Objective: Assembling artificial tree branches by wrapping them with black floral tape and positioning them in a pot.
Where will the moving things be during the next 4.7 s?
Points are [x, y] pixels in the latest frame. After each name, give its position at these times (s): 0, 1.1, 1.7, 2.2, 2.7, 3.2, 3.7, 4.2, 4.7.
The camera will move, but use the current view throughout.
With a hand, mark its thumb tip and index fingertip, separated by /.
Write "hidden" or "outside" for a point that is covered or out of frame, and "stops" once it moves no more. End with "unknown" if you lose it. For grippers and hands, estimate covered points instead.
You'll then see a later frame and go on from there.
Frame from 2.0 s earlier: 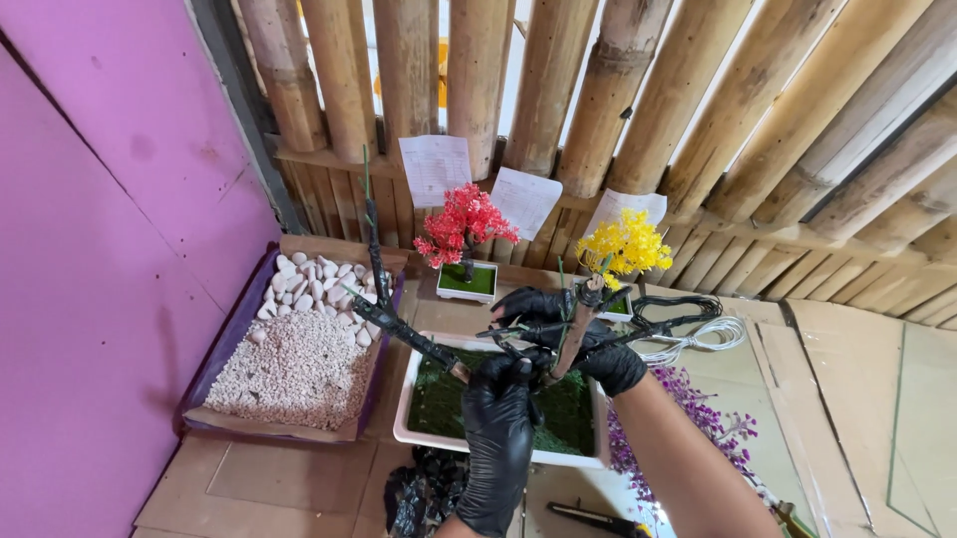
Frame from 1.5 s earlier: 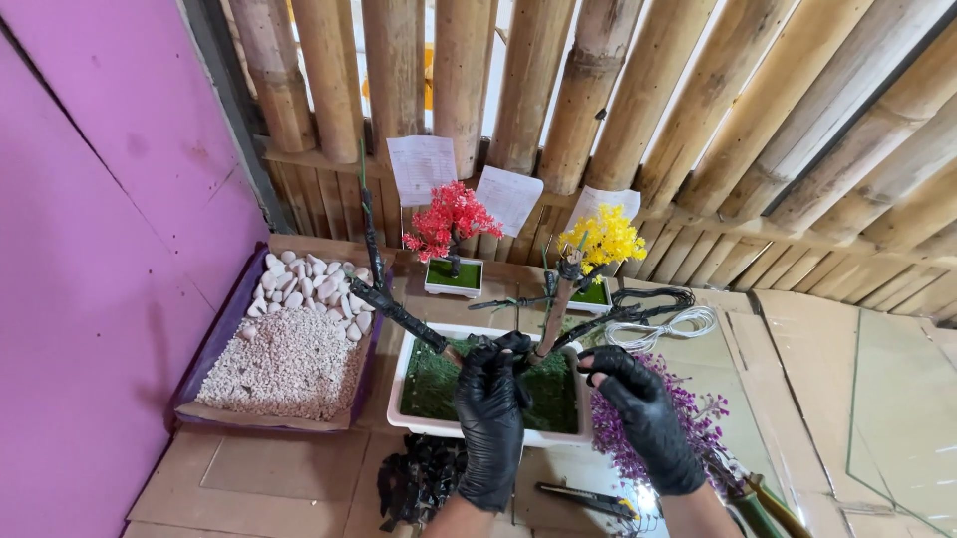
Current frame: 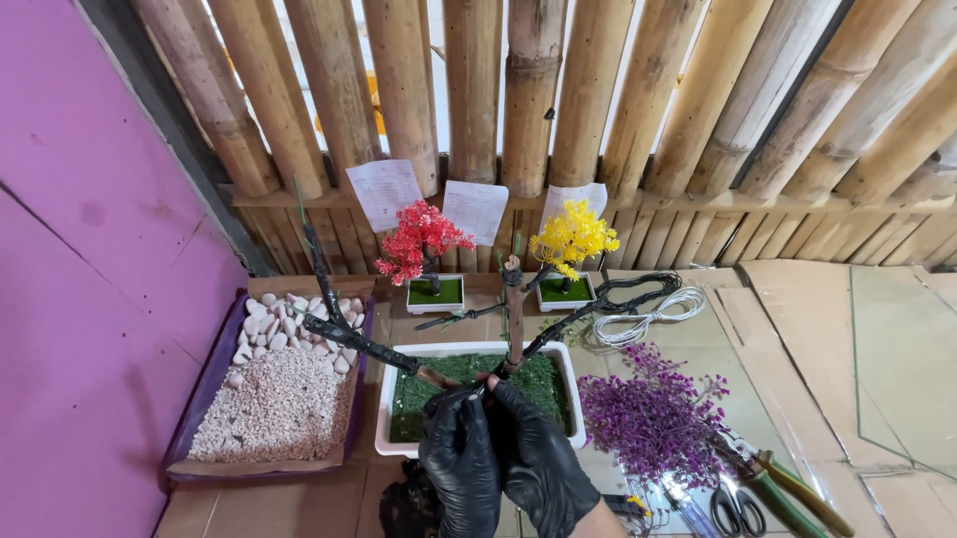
short dark green stem: hidden hidden [496, 408] [505, 397] [513, 387] [522, 376] [526, 371] [525, 364] hidden
left hand: [481, 406]/[484, 394] [470, 413]/[469, 391] [479, 424]/[478, 394] [513, 431]/[505, 409] [514, 432]/[506, 404] [503, 389]/[504, 360] [501, 385]/[501, 357] [498, 386]/[495, 366] [501, 386]/[497, 358]
right hand: [494, 382]/[474, 380] [479, 390]/[462, 398] [487, 429]/[505, 400] [493, 407]/[507, 384] [505, 404]/[514, 382] [522, 392]/[526, 381] [538, 386]/[545, 376] [544, 371]/[542, 358] [539, 361]/[538, 349]

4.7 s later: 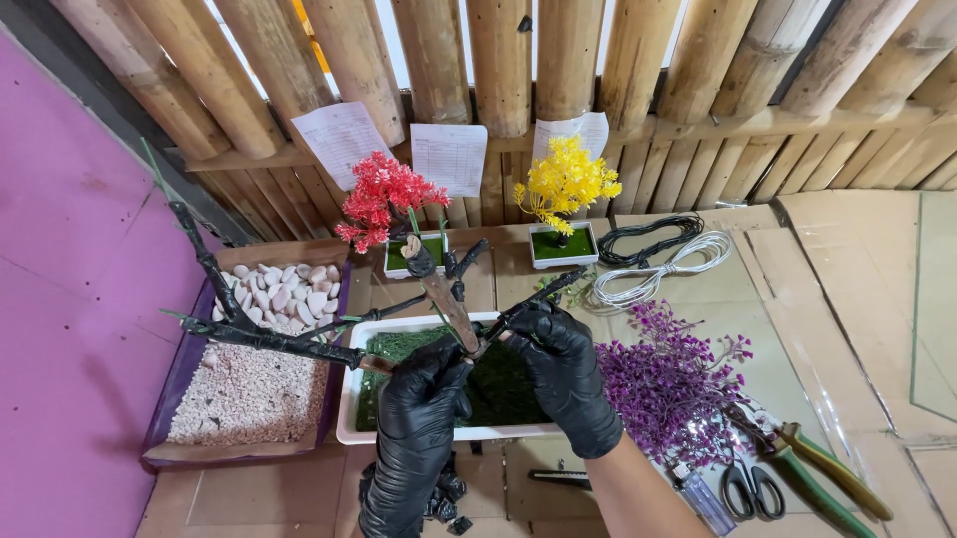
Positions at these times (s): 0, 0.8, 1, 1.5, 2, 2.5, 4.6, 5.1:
forked branch wrapped in black tape: [468, 353] [467, 351] [468, 351] [472, 351] [475, 351] [477, 349] [467, 351] [451, 368]
left hand: [465, 374]/[459, 342] [463, 372]/[462, 349] [464, 372]/[461, 346] [466, 374]/[463, 347] [466, 375]/[466, 348] [451, 370]/[466, 344] [452, 352]/[453, 341] [436, 360]/[439, 348]
right hand: [506, 346]/[504, 333] [500, 340]/[485, 324] [500, 338]/[485, 320] [508, 338]/[497, 330] [497, 332]/[491, 321] [499, 332]/[478, 316] unknown

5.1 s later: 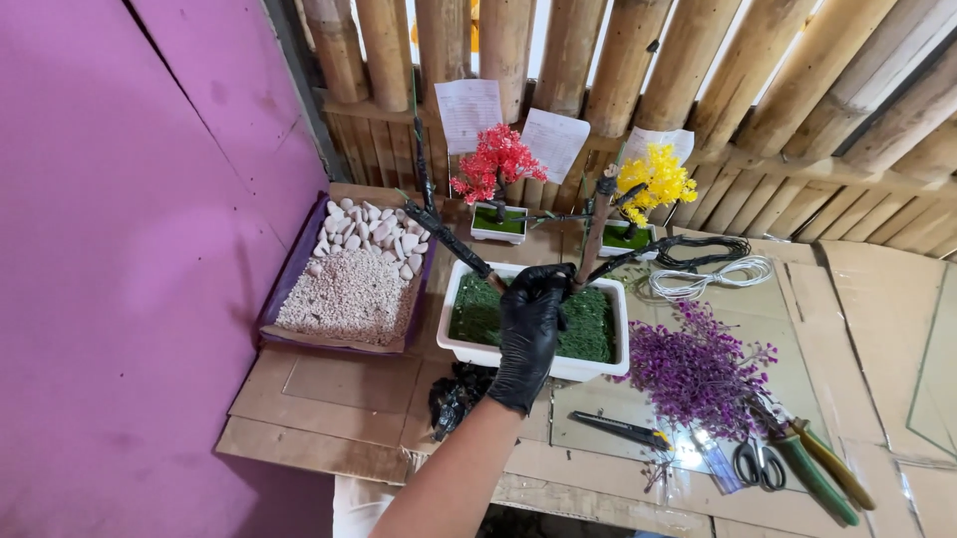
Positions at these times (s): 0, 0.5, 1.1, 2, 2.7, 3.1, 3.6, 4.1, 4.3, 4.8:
forked branch wrapped in black tape: [576, 284] [580, 281] [588, 278] [590, 286] [592, 276] [599, 275] [597, 278] stops
left hand: [566, 274]/[568, 268] [566, 277]/[570, 267] [566, 290]/[572, 279] [571, 294]/[579, 283] [571, 299]/[582, 290] [563, 297]/[580, 290] [569, 303]/[584, 290] [574, 288]/[584, 277] [581, 281]/[579, 269] [587, 266]/[573, 265]

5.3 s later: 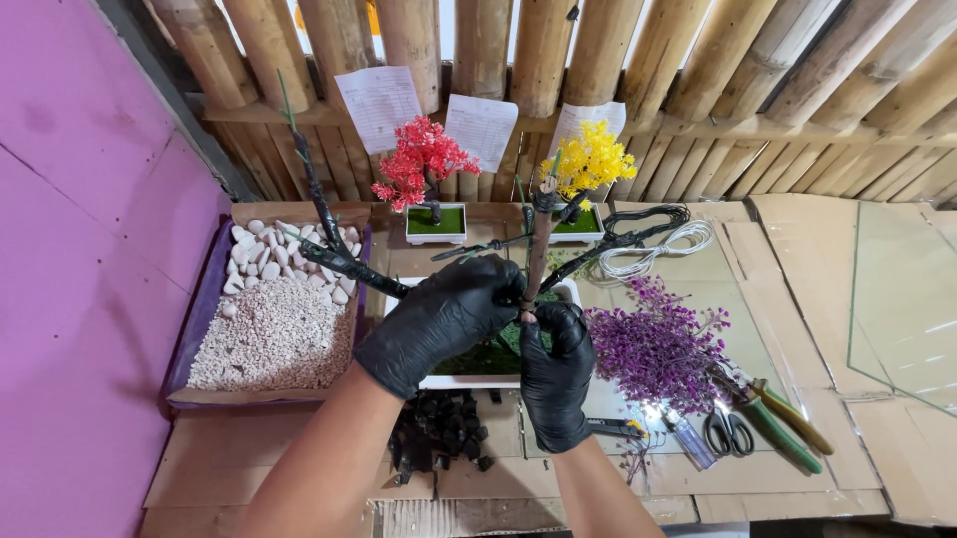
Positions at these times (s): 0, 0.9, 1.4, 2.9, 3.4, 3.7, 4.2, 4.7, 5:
translucent purple lighter: [688, 439] [688, 439] [641, 418] [556, 331] [554, 327] [553, 325] [560, 329] [558, 328] [553, 333]
right hand: [525, 312]/[529, 315] [522, 312]/[533, 308] [636, 422]/[633, 389] [520, 317]/[533, 303] [523, 318]/[537, 305] [522, 318]/[538, 305] [545, 338]/[550, 323] [556, 326]/[544, 333] [544, 335]/[547, 329]

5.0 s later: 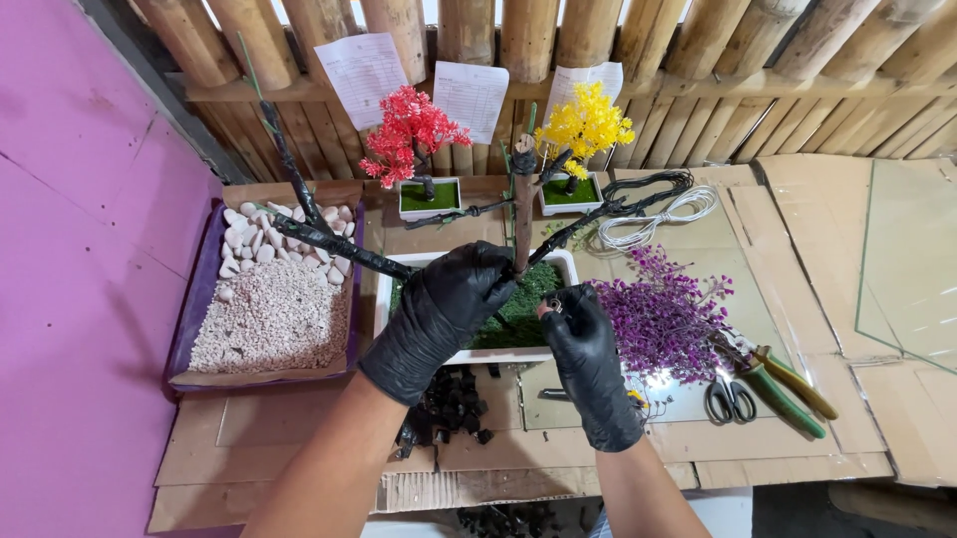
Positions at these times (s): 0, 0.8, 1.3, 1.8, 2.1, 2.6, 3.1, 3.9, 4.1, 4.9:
forked branch wrapped in black tape: [520, 267] [524, 265] [523, 261] [527, 268] [525, 271] [507, 290] stops
translucent purple lighter: [553, 308] [541, 304] [579, 310] [626, 323] [591, 308] [624, 309] [632, 401] [594, 398] [597, 395] [615, 403]
left hand: [517, 284]/[505, 269] [518, 284]/[507, 269] [519, 273]/[516, 255] [539, 293]/[539, 258] [506, 300]/[514, 255] [487, 341]/[496, 328] [439, 375]/[438, 346] stops
right hand: [540, 310]/[543, 303] [525, 309]/[540, 301] [560, 314]/[572, 303] [596, 328]/[604, 315] [538, 313]/[559, 290] [599, 324]/[606, 271] [623, 401]/[615, 384] [600, 386]/[590, 366] [599, 386]/[589, 364] [593, 344]/[597, 308]

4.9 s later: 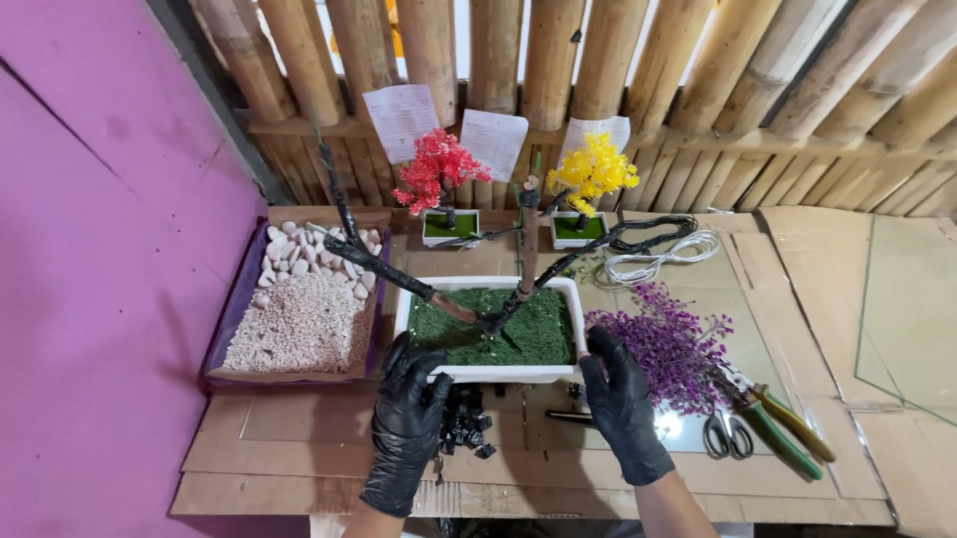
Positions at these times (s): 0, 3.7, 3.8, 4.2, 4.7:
left hand: [447, 379]/[445, 358] [353, 329]/[386, 291] [356, 331]/[393, 298] [315, 419]/[401, 338] [310, 454]/[402, 387]

